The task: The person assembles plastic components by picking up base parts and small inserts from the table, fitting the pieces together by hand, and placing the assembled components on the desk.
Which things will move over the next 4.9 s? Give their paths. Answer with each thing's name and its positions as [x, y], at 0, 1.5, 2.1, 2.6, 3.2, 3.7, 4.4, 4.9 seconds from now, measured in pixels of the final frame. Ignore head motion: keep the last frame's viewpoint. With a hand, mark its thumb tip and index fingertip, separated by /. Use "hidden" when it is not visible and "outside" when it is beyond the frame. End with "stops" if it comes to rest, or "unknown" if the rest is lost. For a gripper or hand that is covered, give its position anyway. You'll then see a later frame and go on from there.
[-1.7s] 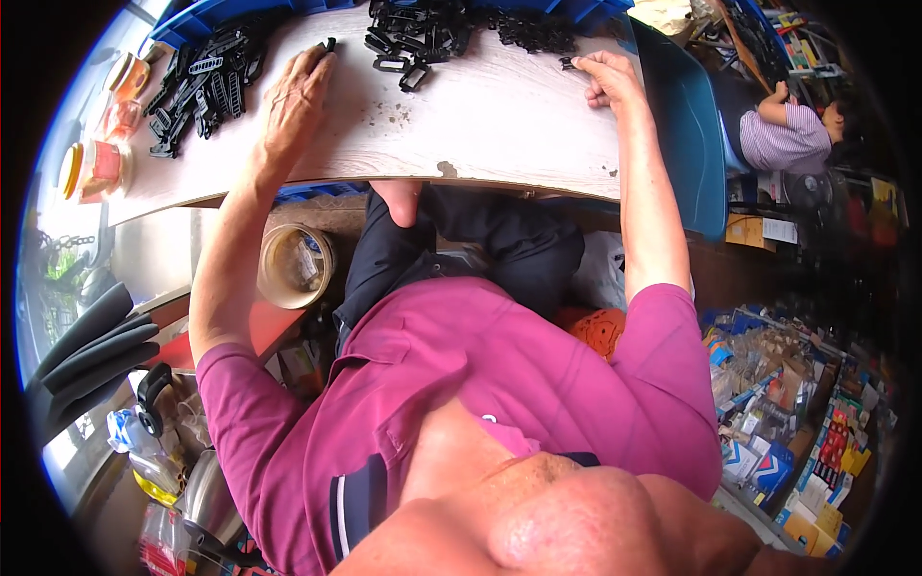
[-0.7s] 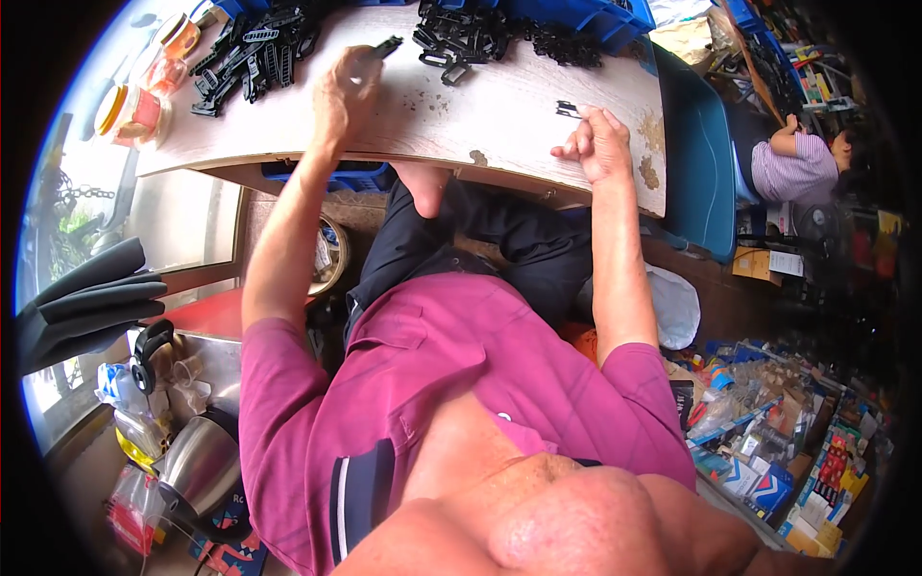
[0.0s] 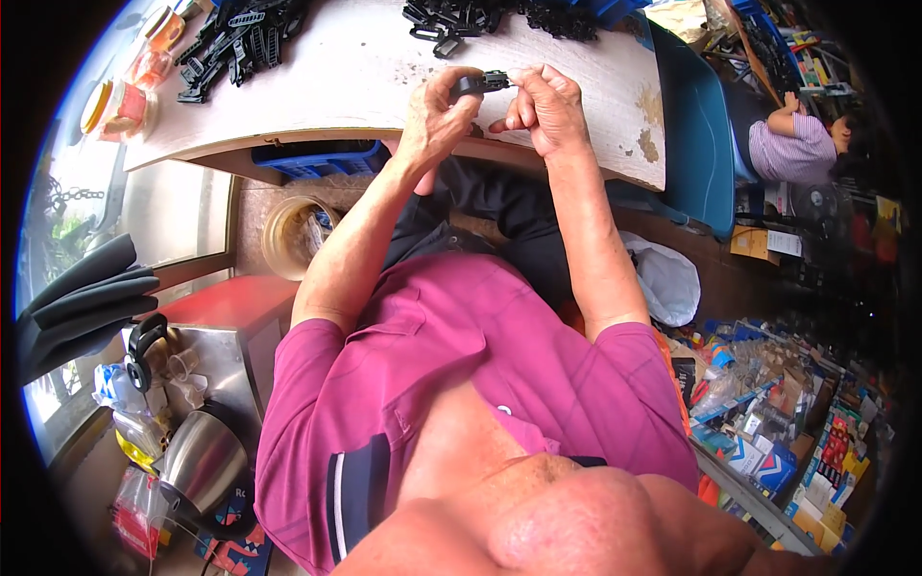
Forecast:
long black plastic base: [475, 84] [413, 62] [433, 53] [439, 55] [459, 74] [467, 78] [477, 88] [653, 86]
black plastic oval clip: hidden [448, 44] [457, 58] [460, 71] [476, 73] [477, 76] hidden hidden
left hand: [478, 97]/[480, 78] [424, 68]/[416, 58] [443, 52]/[437, 48] [448, 61]/[439, 48] [467, 87]/[461, 72] [462, 73]/[462, 76] [464, 79]/[467, 84] [471, 88]/[472, 84]
right hand: [515, 73]/[517, 83] [454, 45]/[466, 52] [460, 62]/[464, 70] [472, 65]/[471, 77] [495, 58]/[493, 69] [490, 69]/[489, 79] [503, 77]/[493, 97] [662, 86]/[645, 91]

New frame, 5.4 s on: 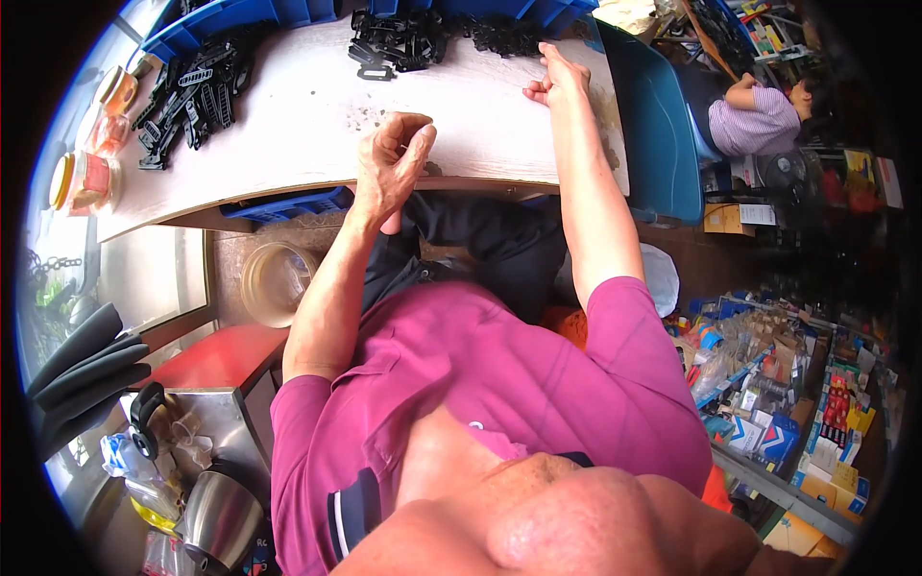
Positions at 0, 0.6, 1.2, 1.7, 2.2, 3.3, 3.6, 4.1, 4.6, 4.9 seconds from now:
small black forked insert: hidden [533, 66] [499, 90] [489, 89] [489, 95] [478, 87] [476, 90] [470, 105] [460, 101] [450, 104]
small black forked insert: hidden hidden [497, 82] [483, 82] hidden [474, 81] stops
long black plastic base: hidden hidden hidden hidden hidden hidden hidden hidden [262, 97] [413, 106]
left hand: [429, 131]/[427, 127] [436, 132]/[430, 127] [496, 98]/[487, 85] [480, 99]/[482, 76] [483, 107]/[485, 57] [480, 101]/[474, 45] [478, 96]/[458, 42] [206, 108]/[185, 116] [269, 104]/[256, 99] [415, 120]/[409, 100]
right hand: [541, 47]/[542, 61] [541, 68]/[542, 74] [505, 91]/[505, 100] [500, 87]/[504, 92] [488, 88]/[492, 92] [487, 87]/[490, 93] [481, 93]/[487, 102] [481, 94]/[484, 104] [480, 96]/[486, 111] [469, 95]/[470, 105]

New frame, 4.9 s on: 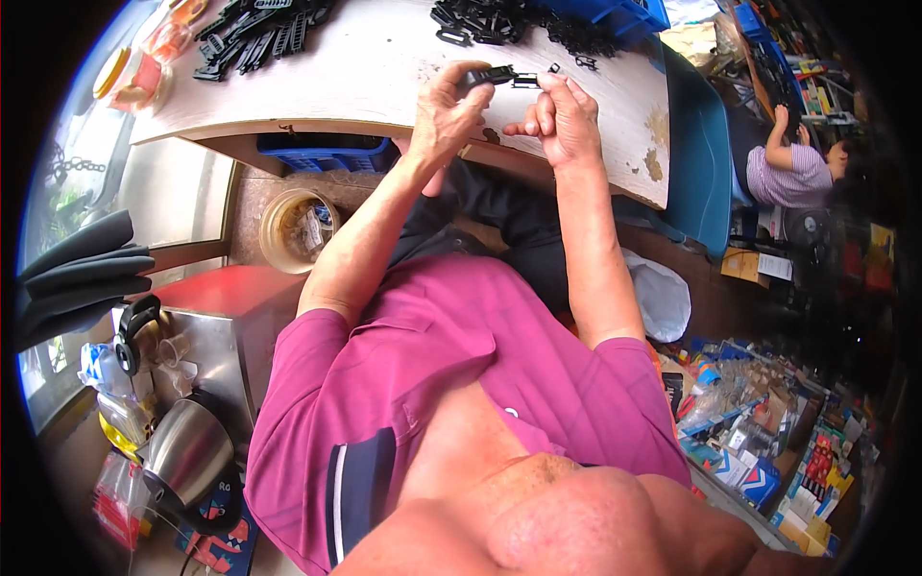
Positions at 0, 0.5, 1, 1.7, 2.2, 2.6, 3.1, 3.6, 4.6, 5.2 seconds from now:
long black plastic base: [488, 75] [499, 86] [497, 90] [425, 65] [417, 54] [434, 50] [434, 55] [460, 81] [475, 80] [477, 82]
black plastic oval clip: hidden hidden hidden hidden [453, 38] [459, 53] [465, 70] [503, 76] [487, 80] hidden
left hand: [488, 88]/[485, 69] [493, 100]/[496, 77] [498, 103]/[501, 79] [439, 70]/[429, 60] [428, 62]/[417, 50] [445, 56]/[437, 45] [446, 65]/[440, 53] [461, 91]/[463, 78] [473, 93]/[478, 88] [463, 73]/[465, 79]
right hand: [545, 77]/[543, 87] [533, 78]/[532, 88] [522, 82]/[524, 92] [481, 57]/[490, 56] [455, 42]/[467, 43] [465, 60]/[462, 66] [482, 66]/[482, 66] [517, 63]/[512, 55] [494, 73]/[492, 63] [493, 72]/[482, 93]

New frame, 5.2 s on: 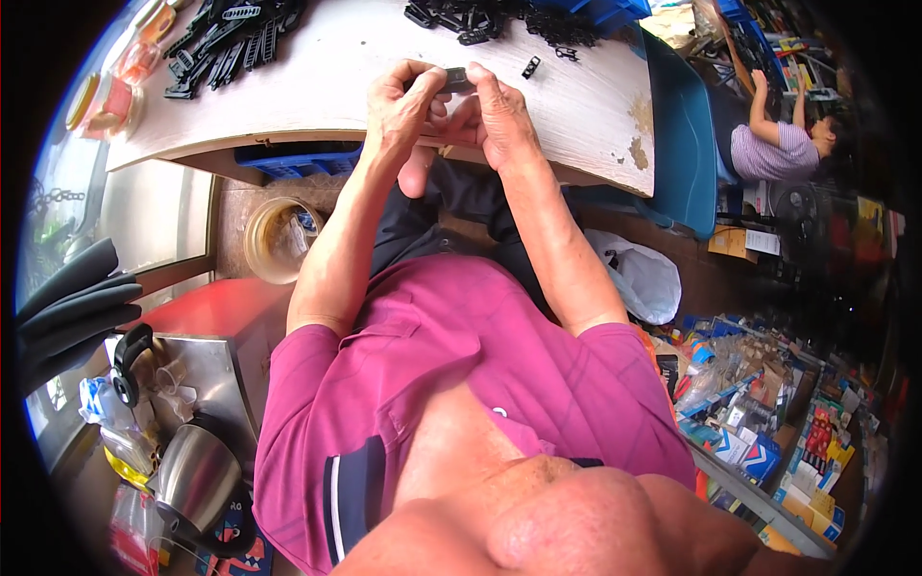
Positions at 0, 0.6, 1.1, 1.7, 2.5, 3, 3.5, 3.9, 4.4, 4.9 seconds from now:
small black forked insert: [532, 66] [532, 66] [538, 65] [534, 88] [526, 90] [526, 91] [515, 88] [478, 89] [474, 96] [490, 75]
long black plastic base: [455, 81] [516, 92] hidden hidden hidden hidden hidden hidden hidden hidden
long black plastic base: hidden hidden hidden hidden hidden [316, 27] [411, 55] [405, 56] [405, 56] [427, 68]
left hand: [441, 72]/[443, 78] [498, 66]/[490, 65] [532, 71]/[532, 65] [525, 81]/[532, 93] [293, 37]/[282, 28] [333, 30]/[326, 19] [433, 68]/[420, 36] [483, 99]/[470, 88] [458, 79]/[443, 72] [431, 77]/[423, 58]
right hand: [472, 70]/[461, 92] [551, 90]/[537, 118] [646, 109]/[635, 112] [549, 91]/[547, 90] [543, 87]/[545, 95] [543, 89]/[541, 95] [528, 83]/[528, 93] [491, 85]/[490, 93] [488, 91]/[488, 99] [513, 72]/[509, 83]

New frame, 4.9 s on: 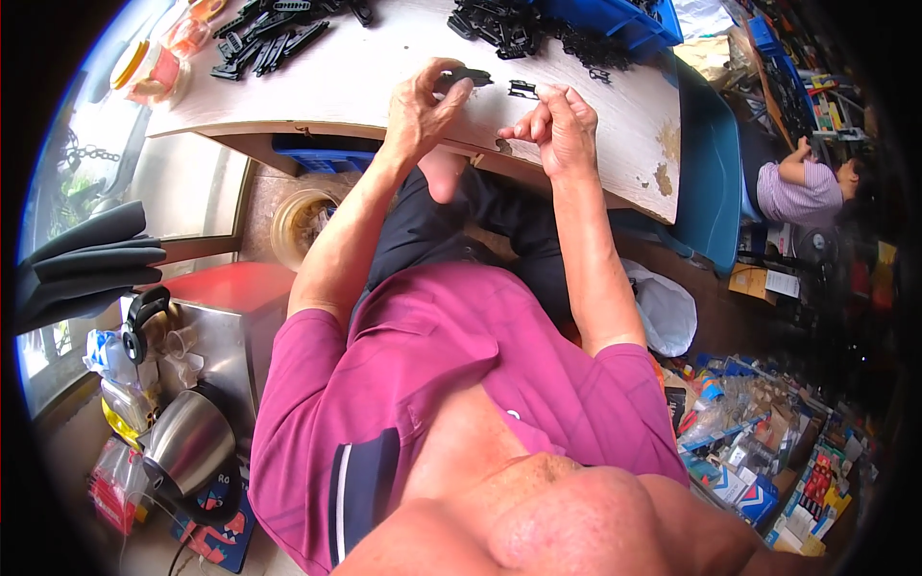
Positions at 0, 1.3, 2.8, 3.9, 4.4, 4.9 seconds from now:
long black plastic base: [464, 78] [502, 99] [462, 63] [468, 120] [483, 160] [488, 174]
black plastic oval clip: hidden hidden [507, 55] [491, 139] [499, 158] [499, 167]
left hand: [467, 87]/[460, 68] [491, 113]/[499, 93] [474, 69]/[466, 59] [479, 126]/[469, 107] [488, 170]/[482, 156] [490, 184]/[485, 166]
right hand: [544, 89]/[540, 99] [531, 95]/[534, 106] [518, 53]/[521, 60] [500, 123]/[500, 131] [514, 141]/[510, 148] [515, 158]/[510, 168]

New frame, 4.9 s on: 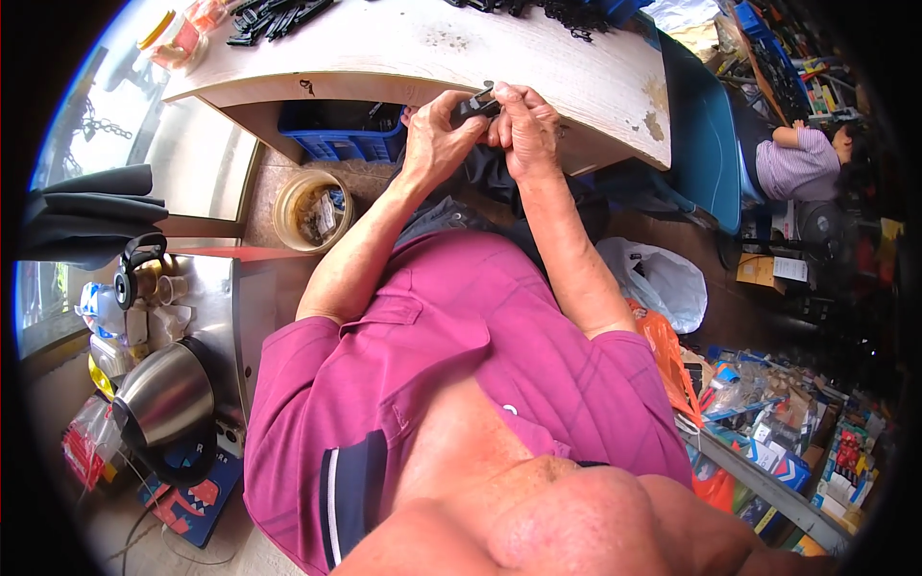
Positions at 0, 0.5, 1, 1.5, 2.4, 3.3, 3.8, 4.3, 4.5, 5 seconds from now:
long black plastic base: [477, 105] [481, 111] [501, 116] [656, 80] hidden hidden hidden hidden hidden hidden
long black plastic base: hidden hidden hidden hidden [399, 10] [404, 7] [404, 7] [401, 13] [416, 17] [497, 55]
small black forked insert: hidden hidden hidden hidden [577, 37] [519, 51] [496, 62] [510, 59] [515, 53] [514, 53]
left hand: [481, 119]/[476, 107] [473, 103]/[472, 109] [495, 106]/[496, 112] outside [399, 13]/[388, 5] [510, 43]/[515, 44] [485, 47]/[484, 49] [399, 20]/[383, 10] [422, 25]/[411, 17] [497, 65]/[495, 53]
right hand: [502, 90]/[498, 100] [500, 98]/[495, 110] [519, 107]/[516, 125] [679, 93]/[658, 102] [577, 45]/[583, 44] [523, 48]/[523, 54] [508, 51]/[509, 61] [524, 51]/[525, 62] [532, 49]/[532, 61] [527, 47]/[528, 54]

